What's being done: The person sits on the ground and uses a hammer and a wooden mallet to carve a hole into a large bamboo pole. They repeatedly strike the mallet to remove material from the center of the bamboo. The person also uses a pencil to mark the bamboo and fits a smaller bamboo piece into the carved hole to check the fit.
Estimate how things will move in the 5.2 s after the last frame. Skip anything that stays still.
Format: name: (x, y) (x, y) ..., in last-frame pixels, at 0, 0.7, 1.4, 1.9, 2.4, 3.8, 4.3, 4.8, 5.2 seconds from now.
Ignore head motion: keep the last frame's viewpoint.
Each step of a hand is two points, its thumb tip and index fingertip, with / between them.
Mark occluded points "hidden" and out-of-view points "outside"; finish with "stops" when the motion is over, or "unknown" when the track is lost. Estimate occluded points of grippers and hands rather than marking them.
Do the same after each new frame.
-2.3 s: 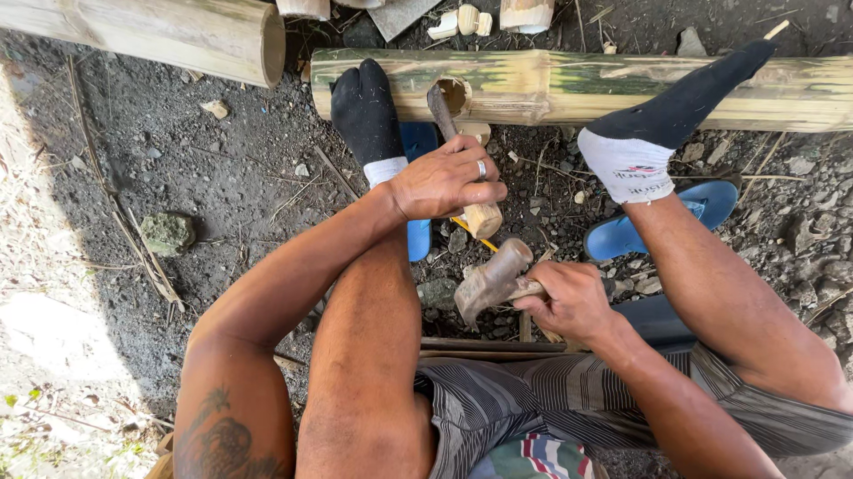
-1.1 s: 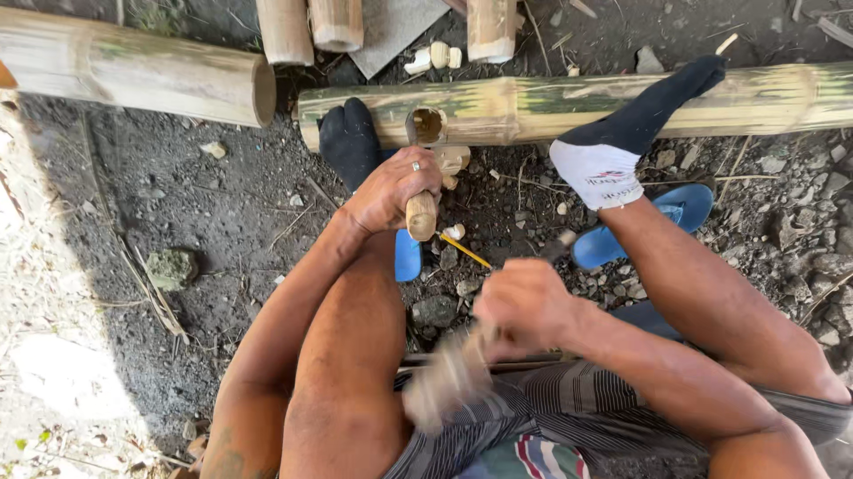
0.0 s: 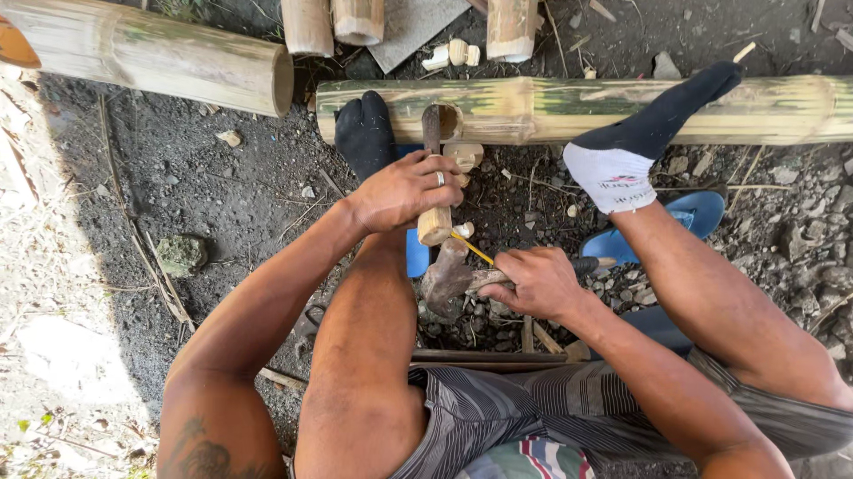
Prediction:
claw hammer: (493, 277) (481, 237) (479, 218) (476, 276) (482, 288) (485, 283) (507, 277) (509, 282) (514, 273)
wooden-handled chisel: (433, 176) (427, 158) (425, 155) (431, 172) (420, 168) (436, 160) (458, 169) stops
left hand: (435, 207)/(454, 199) (417, 202)/(447, 184) (430, 198)/(442, 167) (422, 211)/(450, 202) (406, 198)/(433, 193) (429, 182)/(456, 167) (459, 197)/(483, 195) stops
right hand: (480, 295)/(510, 273) (466, 265)/(497, 261) (459, 254)/(483, 245) (460, 298)/(490, 277) (468, 309)/(501, 287) (458, 287)/(492, 269) (493, 291)/(521, 275) (496, 293)/(528, 279) (495, 286)/(532, 275)

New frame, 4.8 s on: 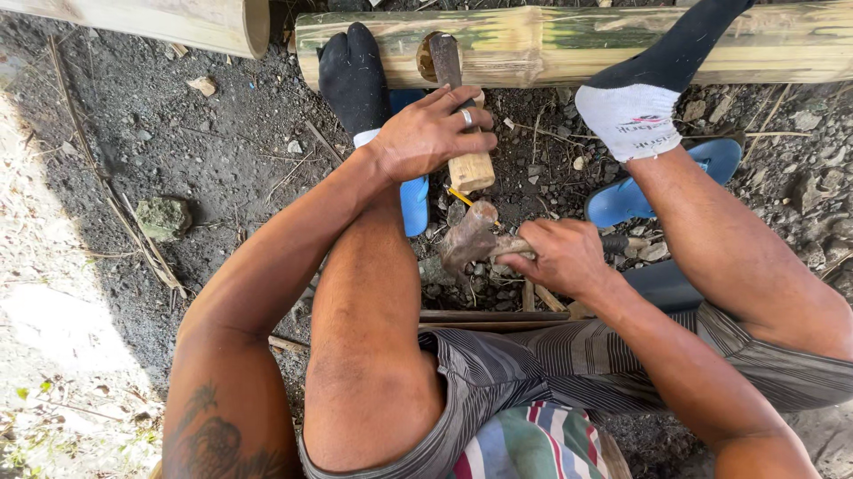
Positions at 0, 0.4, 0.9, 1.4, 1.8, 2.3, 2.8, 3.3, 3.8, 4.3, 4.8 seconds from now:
claw hammer: (513, 246) (520, 236) (514, 259) (509, 215) (489, 168) (501, 231) (488, 189) (546, 162) (544, 187) (521, 178) (538, 47)
wooden-handled chisel: (458, 114) (460, 120) (451, 112) (455, 110) (436, 88) (438, 109) (441, 94) outside (249, 145) stops
long green-streaked bamboo pole: (586, 45) (586, 45) (586, 45) (586, 45) (586, 45) (586, 45) (586, 45) (586, 45) (586, 45) (586, 45) (626, 10)
left hand: (463, 147)/(491, 141) (460, 153)/(490, 149) (441, 149)/(477, 149) (447, 133)/(487, 128) (421, 127)/(460, 114) (436, 146)/(461, 131) (431, 127)/(460, 112) outside (286, 104)/(240, 84) (300, 122)/(269, 101) (299, 19)/(289, 23)
right hand: (500, 259)/(533, 243) (499, 251)/(539, 239) (485, 251)/(519, 241) (482, 236)/(510, 226) (469, 199)/(501, 192) (483, 249)/(518, 232) (464, 210)/(502, 204) (528, 185)/(545, 166) (538, 205)/(551, 183) (515, 189)/(529, 168) (530, 69)/(553, 7)

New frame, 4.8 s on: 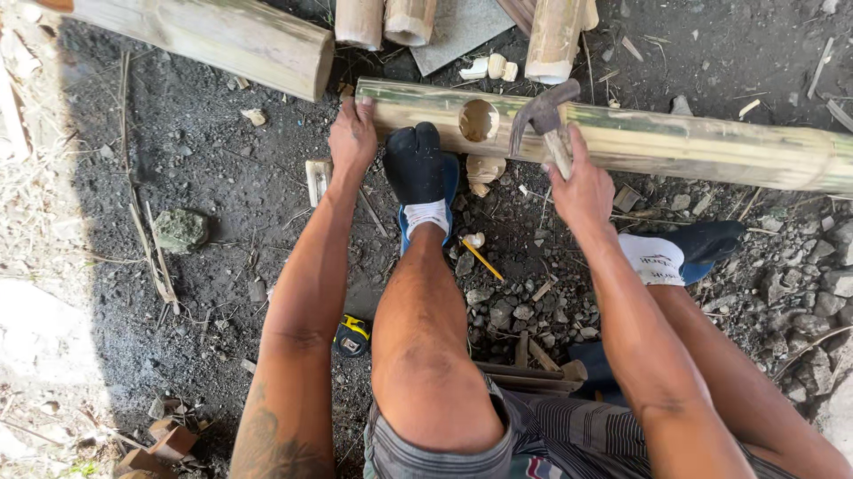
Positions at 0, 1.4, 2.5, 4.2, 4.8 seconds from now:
claw hammer: (558, 153) (540, 183) (538, 145) hidden outside
long green-streaked bamboo pole: (640, 142) (703, 150) stops
short tan bamboo tube: (359, 23) (379, 87) (429, 15) (548, 16) (565, 29)
left hand: (366, 96)/(353, 96) (339, 79)/(390, 72) (508, 98)/(458, 17) (616, 97)/outside (693, 71)/outside
right hand: (549, 168)/(574, 127) (491, 244)/(491, 181) (538, 174)/(557, 161) (832, 162)/(846, 125) outside

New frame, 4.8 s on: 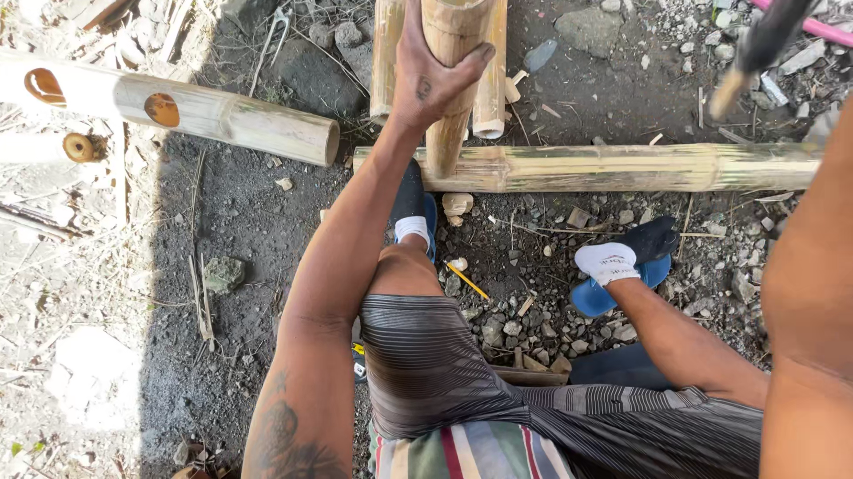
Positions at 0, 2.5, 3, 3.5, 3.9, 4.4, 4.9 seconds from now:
claw hammer: (770, 33) hidden (564, 116) (518, 138) (524, 232) (507, 233) (507, 233)
long green-streaked bamboo pole: (613, 168) (613, 168) (613, 168) (613, 168) (613, 168) (613, 168) (553, 151)
thick pale bamboo pole with holes: (140, 100) (140, 100) (140, 100) (140, 100) (140, 100) (131, 77) (164, 52)
short tan bamboo tube: (450, 73) (450, 80) (455, 87) (449, 86) (457, 79) (463, 74) (467, 41)
left hand: (487, 52)/outside (483, 72)/(446, 22) (486, 94)/(446, 27) (478, 95)/(435, 32) (486, 99)/(423, 34) (319, 118)/(284, 131) (286, 96)/(250, 128)

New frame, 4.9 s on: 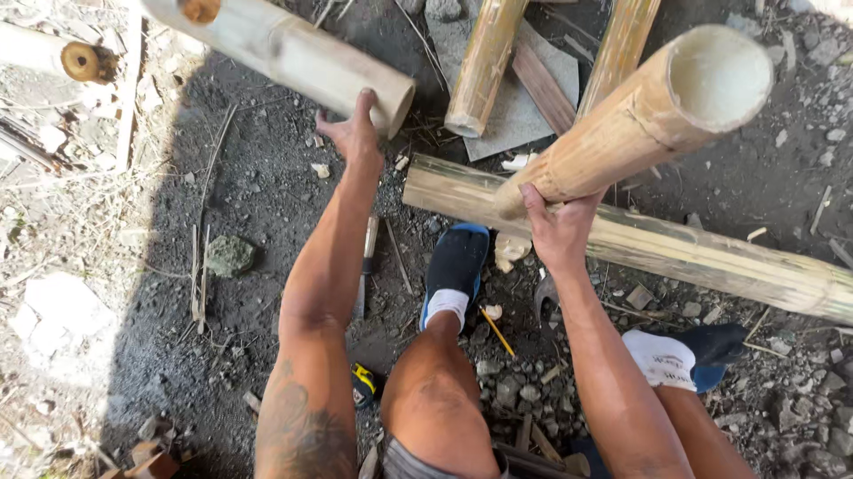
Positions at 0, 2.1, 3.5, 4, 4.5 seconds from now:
long green-streaked bamboo pole: (653, 249) (492, 211) (514, 232) (530, 234) (537, 235)
thick pale bamboo pole with holes: (247, 29) (456, 50) stops
short tan bamboo tube: (626, 133) (222, 120) (285, 148) stops
left hand: (372, 100)/(319, 117) (257, 133)/(196, 95) (519, 271)/(549, 210) stops
right hand: (524, 191)/(597, 160) (609, 292)/(632, 226) (517, 340)/(527, 333) (519, 347)/(527, 340) (523, 355)/(525, 348)

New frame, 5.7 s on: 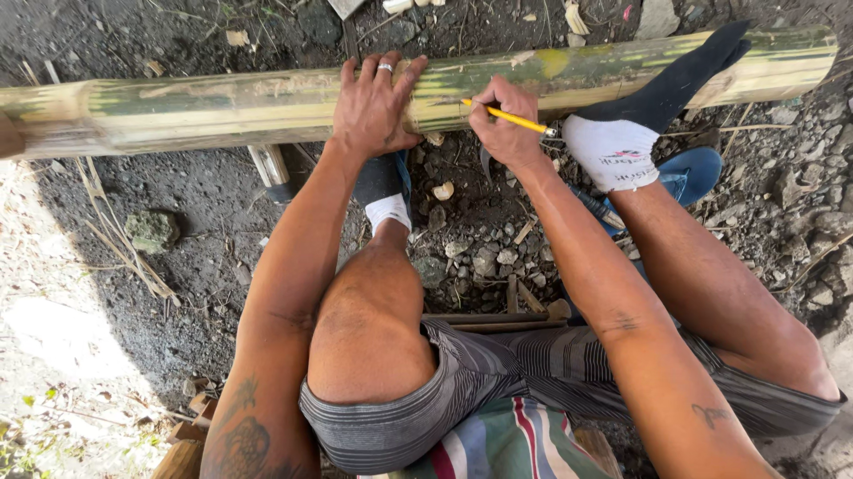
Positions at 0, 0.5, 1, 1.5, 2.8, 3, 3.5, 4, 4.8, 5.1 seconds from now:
long green-streaked bamboo pole: (413, 101) (413, 84) stops
short bamboo tube with green patch: outside outside outside (436, 50) (671, 167) (640, 147) (682, 148) (656, 193) hidden hidden
yellow pencil: (510, 117) (527, 104) (530, 101) (481, 138) (501, 87) (483, 97) hidden hidden hidden (499, 120)
left hand: (414, 144)/(420, 56) (417, 94)/(397, 21) outside (405, 58)/(369, 7) (523, 113)/outside (499, 143)/(498, 50) (496, 173)/(499, 76) (518, 173)/(500, 30) (512, 155)/(500, 15) (508, 156)/(493, 17)
right hand: (476, 99)/(484, 102) (500, 87)/(495, 84) (501, 71)/(479, 67) (449, 127)/(450, 110) (471, 96)/(482, 23) (456, 98)/(468, 33) (469, 51)/(482, 3) (473, 44)/outside (470, 47)/(471, 13) (488, 90)/(489, 62)

